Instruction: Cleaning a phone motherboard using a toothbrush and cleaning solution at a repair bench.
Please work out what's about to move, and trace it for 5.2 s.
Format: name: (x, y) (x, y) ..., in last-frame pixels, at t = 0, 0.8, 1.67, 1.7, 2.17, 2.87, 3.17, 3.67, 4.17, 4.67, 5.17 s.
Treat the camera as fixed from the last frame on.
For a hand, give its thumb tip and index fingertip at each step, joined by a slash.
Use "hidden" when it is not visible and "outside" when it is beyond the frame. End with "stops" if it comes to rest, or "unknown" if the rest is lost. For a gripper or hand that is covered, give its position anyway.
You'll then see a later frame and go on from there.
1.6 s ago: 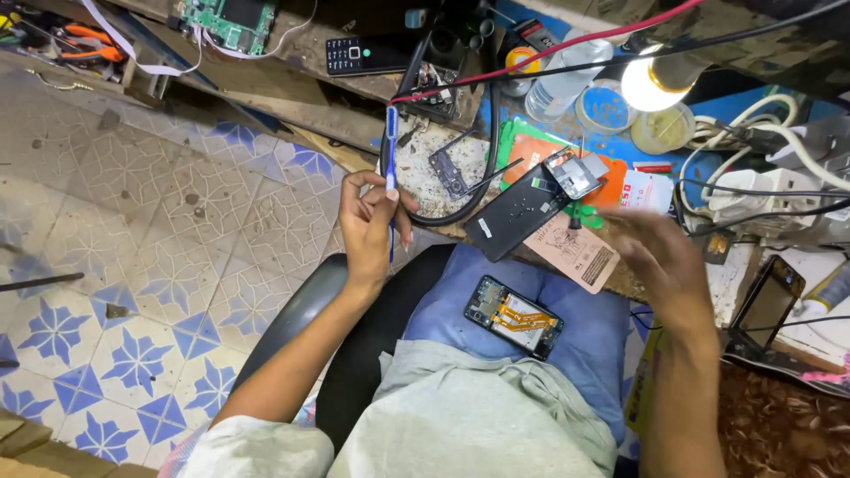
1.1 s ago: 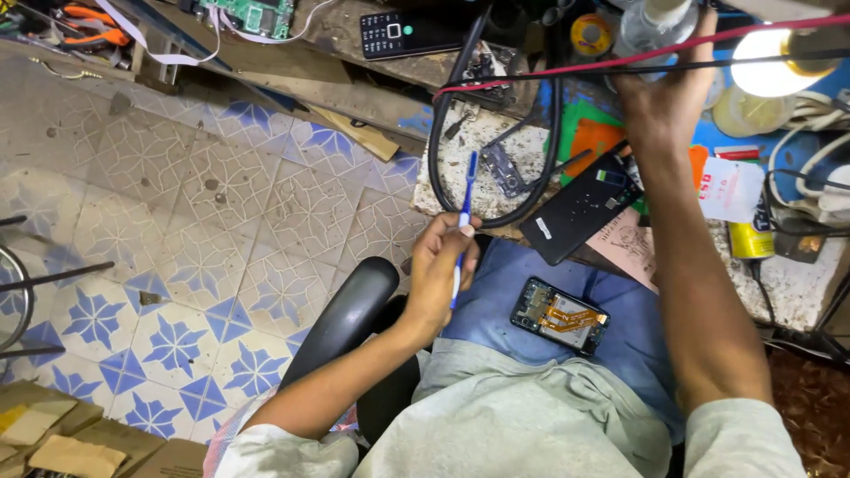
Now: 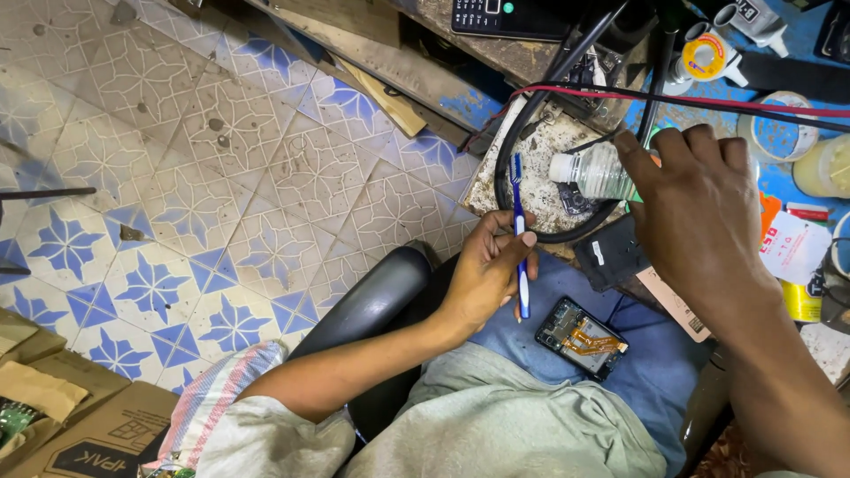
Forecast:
blue and white toothbrush: (519, 228) (518, 227) (526, 229) (527, 230) (542, 238) (613, 333) (638, 419) (706, 451) (705, 456) (658, 387) (641, 377)
clear plastic bottle with white cap: (624, 173) (625, 171) (677, 170) (691, 166) outside hidden hidden hidden hidden hidden hidden
opened smartphone with orange flex cables: (582, 339) (582, 339) (582, 339) (582, 339) (582, 339) (582, 339) (582, 339) (577, 339) (586, 365) (569, 345) (580, 346)
left hand: (533, 236)/(533, 225) (532, 235)/(532, 224) (537, 236)/(545, 229) (538, 236)/(547, 230) (549, 245)/(561, 244) (623, 356)/(606, 373) (635, 430)/(609, 449) (629, 374)/(653, 360) (650, 387)/(652, 364) (627, 324)/(631, 333) (635, 320)/(643, 327)
right hand: (642, 207)/(624, 136) (645, 200)/(628, 135) (650, 204)/(688, 135) (655, 200)/(703, 132) (774, 119)/outside (675, 358)/(677, 315) (637, 434)/(607, 391) (707, 461)/(678, 439) (712, 467)/(692, 431) (655, 402)/(659, 375) (642, 394)/(646, 367)

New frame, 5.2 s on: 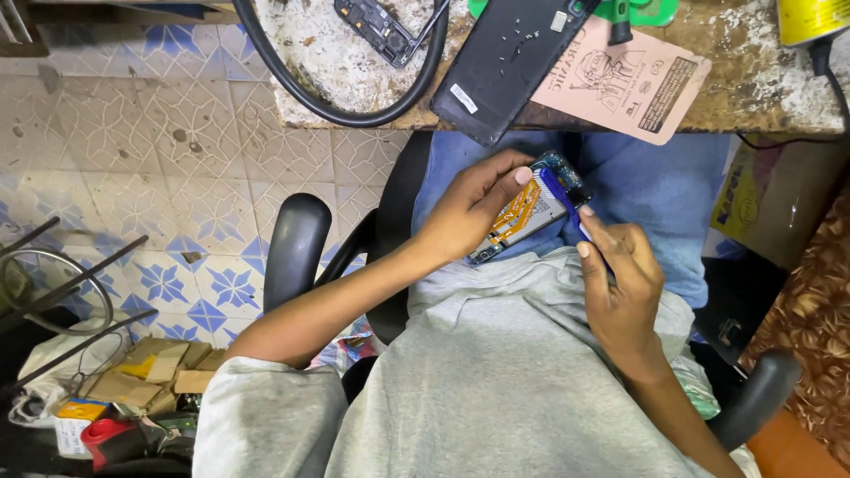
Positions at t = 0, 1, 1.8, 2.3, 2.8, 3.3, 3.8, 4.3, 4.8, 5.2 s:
blue and white toothbrush: (582, 223) (577, 232) (584, 221) (589, 216) (594, 216) (609, 221) (609, 222) (582, 216) stops
left hand: (527, 166)/(549, 167) (528, 188)/(538, 175) (531, 200)/(550, 190) stops
right hand: (588, 243)/(584, 210) (586, 246)/(581, 215) (602, 230)/(585, 212) (612, 224)/(595, 208) (614, 224)/(597, 208) (628, 230)/(612, 209) (627, 232)/(609, 212) (608, 228)/(588, 208) stops

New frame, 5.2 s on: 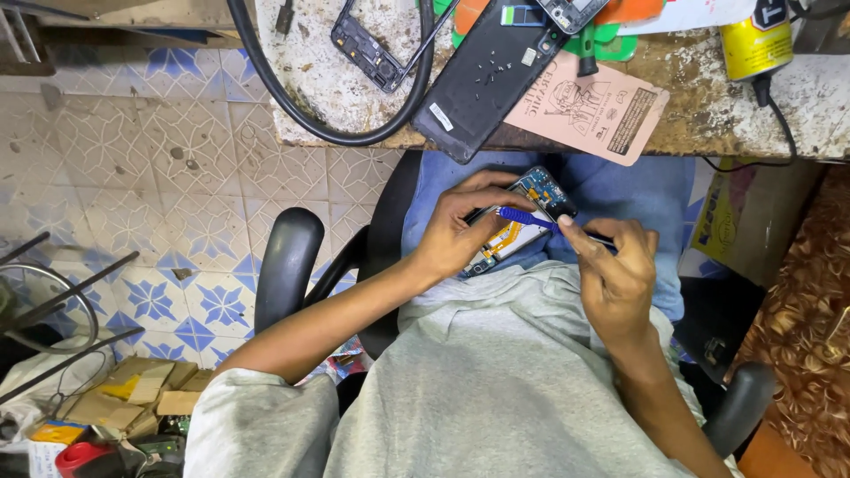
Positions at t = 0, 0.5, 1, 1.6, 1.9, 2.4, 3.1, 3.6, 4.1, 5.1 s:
blue and white toothbrush: (558, 227) (560, 229) (586, 234) (575, 226) (563, 216) (563, 218) (562, 214) (561, 210) (544, 270) (570, 218)
left hand: (514, 214)/(532, 204) (512, 216)/(533, 206) (509, 215)/(530, 203) (507, 213)/(526, 203) (507, 212)/(525, 201) (506, 213)/(527, 203) (506, 213)/(524, 203) (510, 205)/(522, 198) (517, 198)/(530, 197) (505, 204)/(515, 202)
right hand: (582, 239)/(564, 221) (582, 241)/(565, 223) (602, 254)/(594, 228) (595, 245)/(580, 220) (583, 240)/(567, 216) (585, 240)/(567, 217) (583, 237)/(565, 213) (578, 233)/(566, 207) (523, 262)/(528, 254) (581, 231)/(570, 223)

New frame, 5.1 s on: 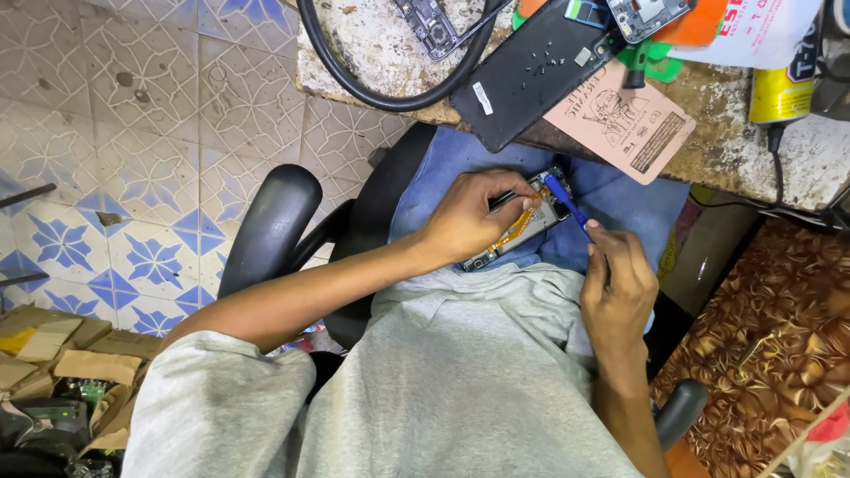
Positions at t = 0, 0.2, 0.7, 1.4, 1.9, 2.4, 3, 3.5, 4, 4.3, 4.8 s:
blue and white toothbrush: (586, 224) (587, 227) (587, 228) (581, 219) (583, 221) (582, 221) (587, 226) (576, 209) (599, 224) (594, 237) (585, 232)
right hand: (595, 238)/(585, 229) (597, 242)/(587, 232) (597, 242)/(587, 235) (592, 234)/(583, 226) (594, 236)/(583, 228) (594, 237)/(583, 229) (595, 242)/(585, 234) (585, 224)/(574, 217) (607, 239)/(598, 218) (606, 251)/(596, 232) (603, 245)/(590, 226)

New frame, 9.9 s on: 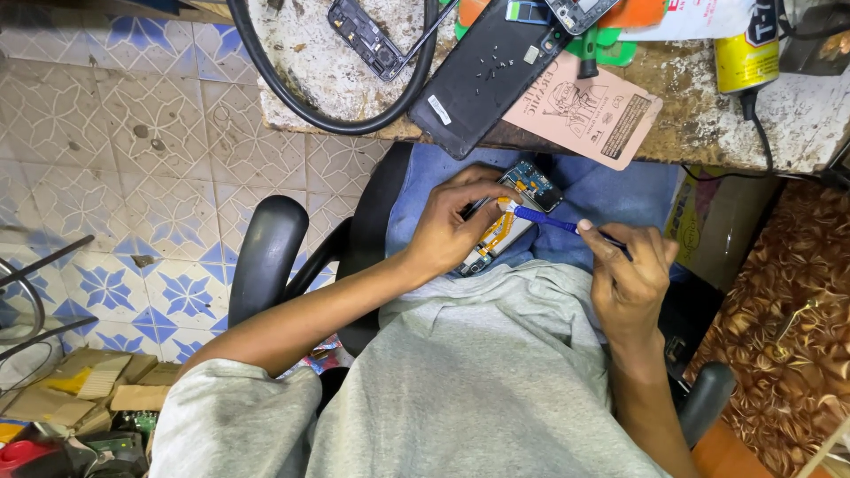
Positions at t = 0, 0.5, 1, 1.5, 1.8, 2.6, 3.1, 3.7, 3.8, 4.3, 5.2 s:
blue and white toothbrush: (572, 227) (668, 173) (687, 113) stops
opened smartphone with orange flex cables: (503, 218) (507, 218) (508, 217) (520, 226) (517, 266) (512, 263) (510, 255) (505, 219) stops
left hand: (498, 204)/(520, 191) (508, 195)/(504, 175) (512, 194)/(510, 168) (526, 232)/(529, 206) (518, 266)/(529, 246) (505, 262)/(520, 244) (505, 259)/(518, 241) (499, 226)/(506, 208) (497, 219)/(504, 202) (493, 205)/(502, 199) (498, 192)/(508, 185)
right hand: (598, 237)/(578, 223) (684, 191)/(683, 183) (709, 128)/(712, 107) (562, 223)/(562, 175) (558, 286)/(536, 246) (560, 278)/(538, 245) (559, 269)/(537, 239) (542, 216)/(529, 206) (532, 219)/(525, 201) (513, 210)/(521, 193) (515, 190)/(523, 177)

